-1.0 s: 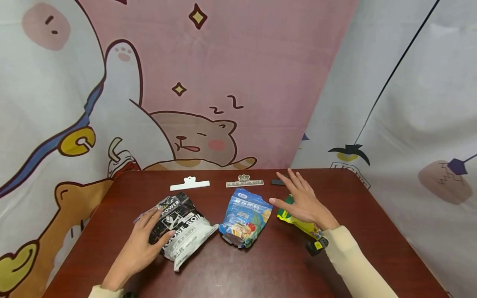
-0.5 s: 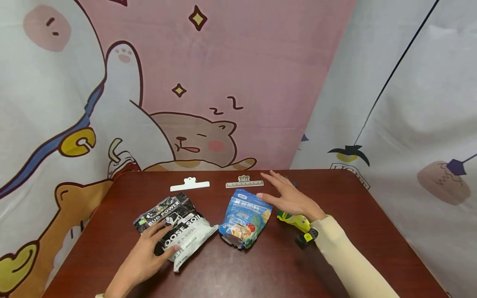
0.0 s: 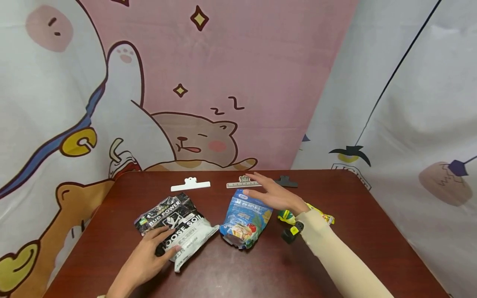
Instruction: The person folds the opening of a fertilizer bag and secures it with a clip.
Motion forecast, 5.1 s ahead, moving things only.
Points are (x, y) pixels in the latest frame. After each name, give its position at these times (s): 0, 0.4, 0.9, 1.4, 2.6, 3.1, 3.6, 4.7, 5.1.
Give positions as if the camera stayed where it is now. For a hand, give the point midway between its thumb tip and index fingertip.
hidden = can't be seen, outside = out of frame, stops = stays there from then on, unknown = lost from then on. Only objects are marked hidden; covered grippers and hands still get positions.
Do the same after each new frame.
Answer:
left hand: (183, 238) (183, 238) (184, 238) (183, 239) (183, 238) (183, 238) (180, 236) (142, 233) (146, 237)
right hand: (250, 183) (242, 184) (229, 182) (217, 182) (198, 190) (191, 195) (191, 198) (191, 199) (189, 201)

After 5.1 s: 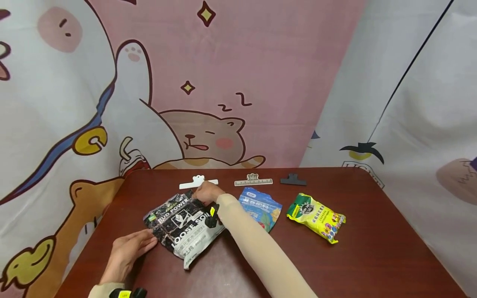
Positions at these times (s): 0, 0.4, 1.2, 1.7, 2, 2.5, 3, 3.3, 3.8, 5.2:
black and white fertilizer bag: (184, 226) (184, 226) (184, 223) (185, 219) (183, 216) (184, 212) stops
left hand: (155, 234) (158, 232) (157, 221) (156, 209) (157, 202) (160, 192) (159, 190) (157, 188) (158, 189) (156, 182)
right hand: (197, 199) (197, 200) (200, 193) (203, 187) (207, 187) (211, 190) (214, 192) (213, 193) (212, 194) (210, 186)

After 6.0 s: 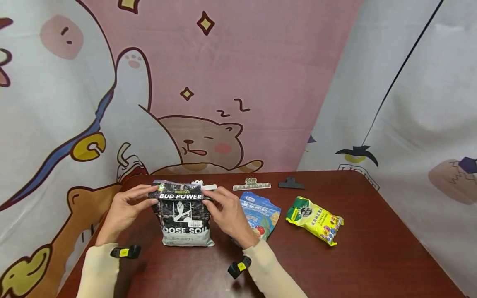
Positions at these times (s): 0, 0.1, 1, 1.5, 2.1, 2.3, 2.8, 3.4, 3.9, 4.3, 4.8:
left hand: (161, 194) (162, 195) (162, 200) (171, 200) (186, 203) (187, 204) (186, 204) (184, 205) (182, 205) (178, 207) (177, 207)
right hand: (207, 197) (207, 197) (207, 202) (202, 201) (189, 202) (187, 203) (187, 203) (190, 204) stops

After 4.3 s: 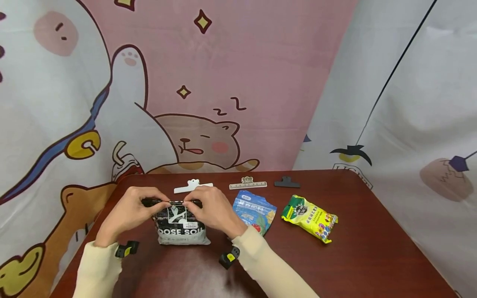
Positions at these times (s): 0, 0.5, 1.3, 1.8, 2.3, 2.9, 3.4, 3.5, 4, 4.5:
left hand: (174, 205) (173, 205) (169, 204) (167, 203) (165, 204) (159, 204) stops
right hand: (188, 204) (189, 204) (192, 202) (196, 202) (197, 202) (201, 203) (203, 203) stops

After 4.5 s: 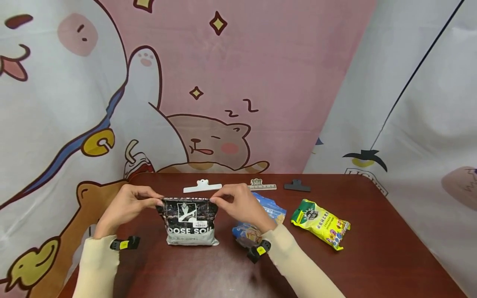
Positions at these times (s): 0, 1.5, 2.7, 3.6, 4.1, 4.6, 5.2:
right hand: (216, 201) (214, 186) (206, 187) stops

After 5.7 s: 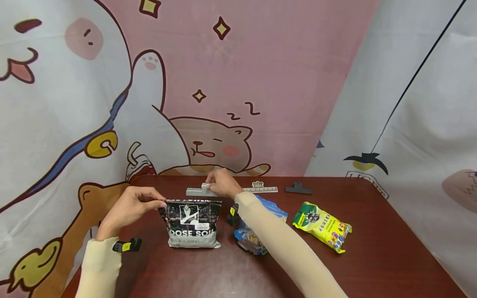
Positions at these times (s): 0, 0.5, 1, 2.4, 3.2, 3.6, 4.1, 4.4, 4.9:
white bag clip: (204, 191) (208, 185) (212, 182) (204, 189) (192, 198) (187, 199) (184, 201) stops
right hand: (212, 187) (217, 180) (222, 176) (215, 184) (204, 193) (198, 195) (194, 196) stops

